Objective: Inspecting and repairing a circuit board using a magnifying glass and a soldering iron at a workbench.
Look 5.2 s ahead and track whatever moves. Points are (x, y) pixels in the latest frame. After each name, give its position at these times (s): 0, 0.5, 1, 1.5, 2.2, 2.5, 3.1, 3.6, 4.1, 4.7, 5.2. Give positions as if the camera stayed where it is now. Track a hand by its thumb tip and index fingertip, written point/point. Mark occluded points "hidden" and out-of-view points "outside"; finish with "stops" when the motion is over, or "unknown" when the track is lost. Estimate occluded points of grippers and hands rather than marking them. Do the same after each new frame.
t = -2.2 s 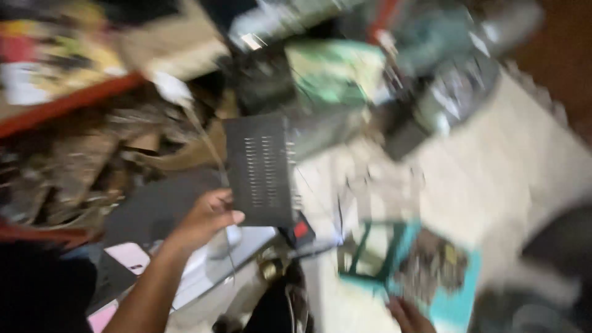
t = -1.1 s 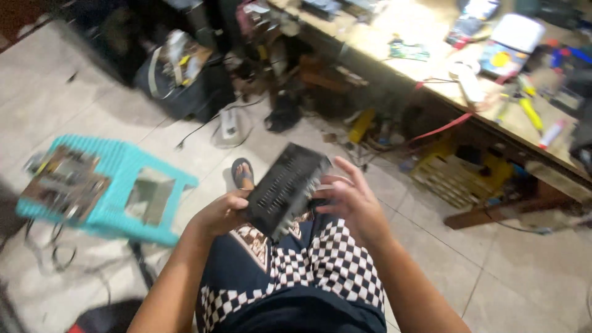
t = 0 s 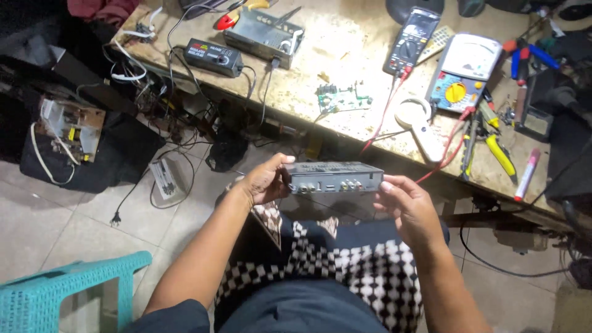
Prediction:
set-top box chassis with green circuit board: (333, 181) (342, 135) (349, 14) (291, 16) (274, 32) (271, 29) (268, 30) (268, 36) (265, 43) (276, 52) (274, 28)
black vented metal cover: (331, 167) (342, 124) outside (289, 1) (270, 19) (267, 16) (265, 17) (262, 14) (265, 26) (279, 34) (290, 67)
left hand: (297, 158)/(298, 168) (302, 89)/(295, 108) (329, 26)/(305, 2) (260, 28)/(249, 3) (240, 56)/(230, 22) (238, 51)/(226, 19) (234, 52)/(225, 23) (231, 40)/(224, 22) (247, 61)/(220, 33) (262, 63)/(230, 55) (263, 62)/(248, 51)
right hand: (381, 186)/(381, 178) (380, 159)/(383, 135) (387, 20)/(388, 4) (327, 32)/(328, 21) (314, 40)/(312, 31) (312, 35)/(310, 29) (311, 39)/(308, 31) (310, 31)/(306, 17) (308, 36)/(308, 39) (318, 42)/(317, 41) (341, 75)/(334, 70)

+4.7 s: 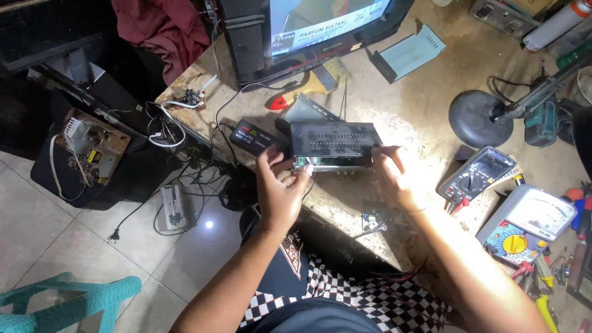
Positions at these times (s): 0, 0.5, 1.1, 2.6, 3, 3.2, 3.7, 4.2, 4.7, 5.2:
set-top box chassis with green circuit board: (328, 161) (333, 143) (332, 165) (427, 157) (377, 153) (355, 161) (360, 187) (370, 181) stops
black vented metal cover: (335, 142) (340, 177) (457, 83) (460, 104) stops
white magnifying glass: (465, 258) (465, 258) (465, 258) (465, 258) (465, 258) (465, 258) (462, 266) (488, 238) (453, 157) (457, 162)
left hand: (311, 171)/(278, 151) (315, 178)/(299, 157) (309, 185)/(292, 163) (382, 151)/(390, 141) (333, 137)/(348, 127) (317, 139)/(334, 132) (316, 171)/(328, 174) (328, 174)/(334, 163) (324, 173)/(330, 163) (322, 170)/(330, 161)
right hand: (376, 162)/(375, 159) (393, 200)/(386, 192) (452, 104)/(442, 107) (393, 195)/(403, 186) (410, 260)/(416, 241) (428, 265)/(436, 256) (454, 288)/(480, 279) (483, 263)/(498, 250) (446, 181)/(452, 170) (444, 185)/(452, 175)

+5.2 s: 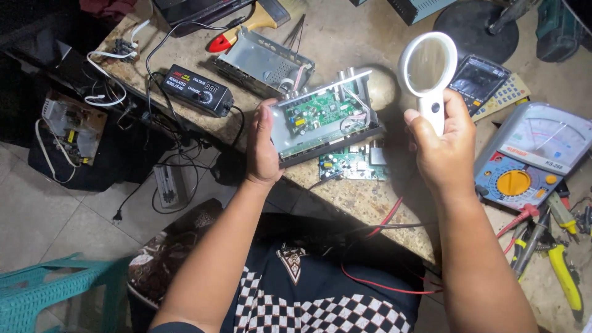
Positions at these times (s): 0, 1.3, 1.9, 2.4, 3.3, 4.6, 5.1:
set-top box chassis with green circuit board: (324, 117) (322, 123) (324, 124) (321, 124) (313, 112) (313, 115) (313, 118)
white magnifying glass: (429, 81) (435, 88) (438, 87) (347, 148) (436, 86) stops
left hand: (261, 110)/(275, 101) (259, 107)/(276, 104) (261, 108)/(280, 105) (267, 108)/(286, 103) (242, 108)/(272, 86) (245, 104)/(287, 89) (248, 101)/(282, 93)
right hand: (410, 111)/(420, 98) (421, 113)/(441, 98) (417, 114)/(439, 99) (356, 166)/(362, 144) (421, 112)/(437, 106) (423, 112)/(434, 105) (422, 111)/(433, 99)

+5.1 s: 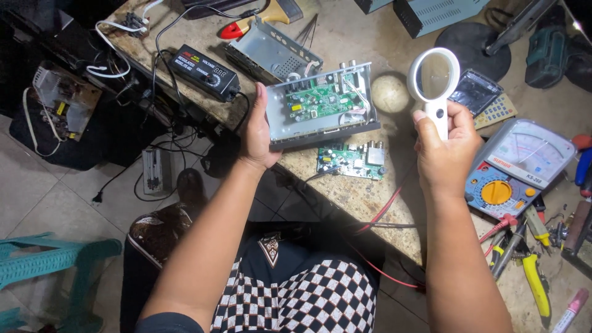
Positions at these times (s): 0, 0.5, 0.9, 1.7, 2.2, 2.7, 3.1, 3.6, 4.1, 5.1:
set-top box chassis with green circuit board: (320, 105) (323, 113) (320, 111) (319, 111) (321, 113) (326, 123) (338, 129) (336, 110) (333, 108) (334, 105)
white magnifying glass: (435, 91) (434, 90) (428, 93) (425, 94) (424, 94) (412, 101) (416, 105) (424, 99) (433, 97) (427, 100)
left hand: (261, 81)/(293, 78) (265, 85)/(289, 88) (263, 86)/(288, 91) (262, 84)/(287, 91) (262, 84)/(287, 88) (268, 105)/(293, 93) (284, 154)/(303, 113) (275, 87)/(296, 84) (276, 84)/(299, 90) (275, 81)/(296, 81)
right hand: (420, 114)/(432, 104) (419, 114)/(430, 104) (412, 115)/(425, 105) (411, 116)/(425, 105) (410, 116)/(424, 106) (391, 127)/(400, 119) (377, 143)/(391, 119) (398, 115)/(412, 113) (410, 115)/(419, 112) (405, 117)/(414, 107)

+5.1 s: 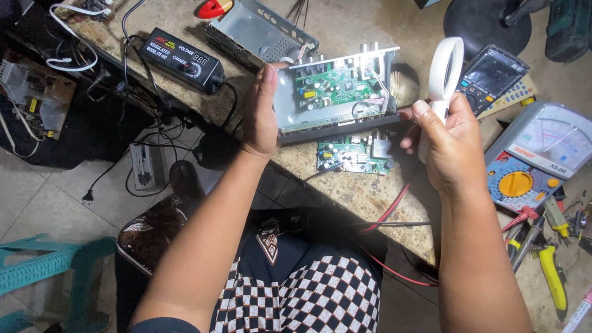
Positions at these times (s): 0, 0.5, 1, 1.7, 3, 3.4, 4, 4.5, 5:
set-top box chassis with green circuit board: (335, 95) (335, 95) (335, 99) (338, 107) stops
white magnifying glass: (443, 85) (442, 85) (474, 81) (360, 145) (367, 148) (366, 149) (368, 149) (370, 147) (375, 145)
left hand: (265, 71)/(290, 67) (262, 68)/(290, 65) (267, 73)/(294, 73) (272, 77)/(301, 77) (270, 76)/(300, 74) (270, 77)/(300, 73) (270, 76)/(299, 74) (270, 77)/(300, 75) (272, 78)/(300, 79)
right hand: (417, 105)/(426, 93) (416, 106)/(426, 93) (435, 107)/(458, 105) (364, 160)/(378, 135) (376, 155)/(386, 134) (377, 157)/(386, 137) (376, 156)/(387, 136) (379, 154)/(389, 135) (380, 155)/(394, 137)

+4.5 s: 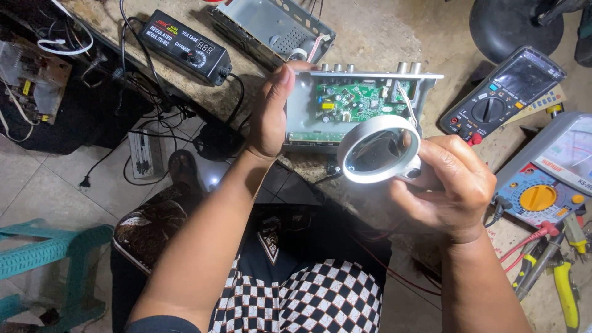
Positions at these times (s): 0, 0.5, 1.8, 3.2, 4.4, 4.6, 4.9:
set-top box chassis with green circuit board: (352, 109) (354, 108) (349, 95) (351, 109) stops
white magnifying glass: (388, 154) (393, 152) (495, 94) (382, 151) stops
left hand: (282, 72)/(314, 70) (284, 73)/(315, 75) (269, 69)/(300, 60) (286, 78)/(314, 75) stops
right hand: (397, 161)/(411, 142) (398, 163)/(416, 144) (463, 122)/(487, 106) (391, 165)/(402, 145) stops

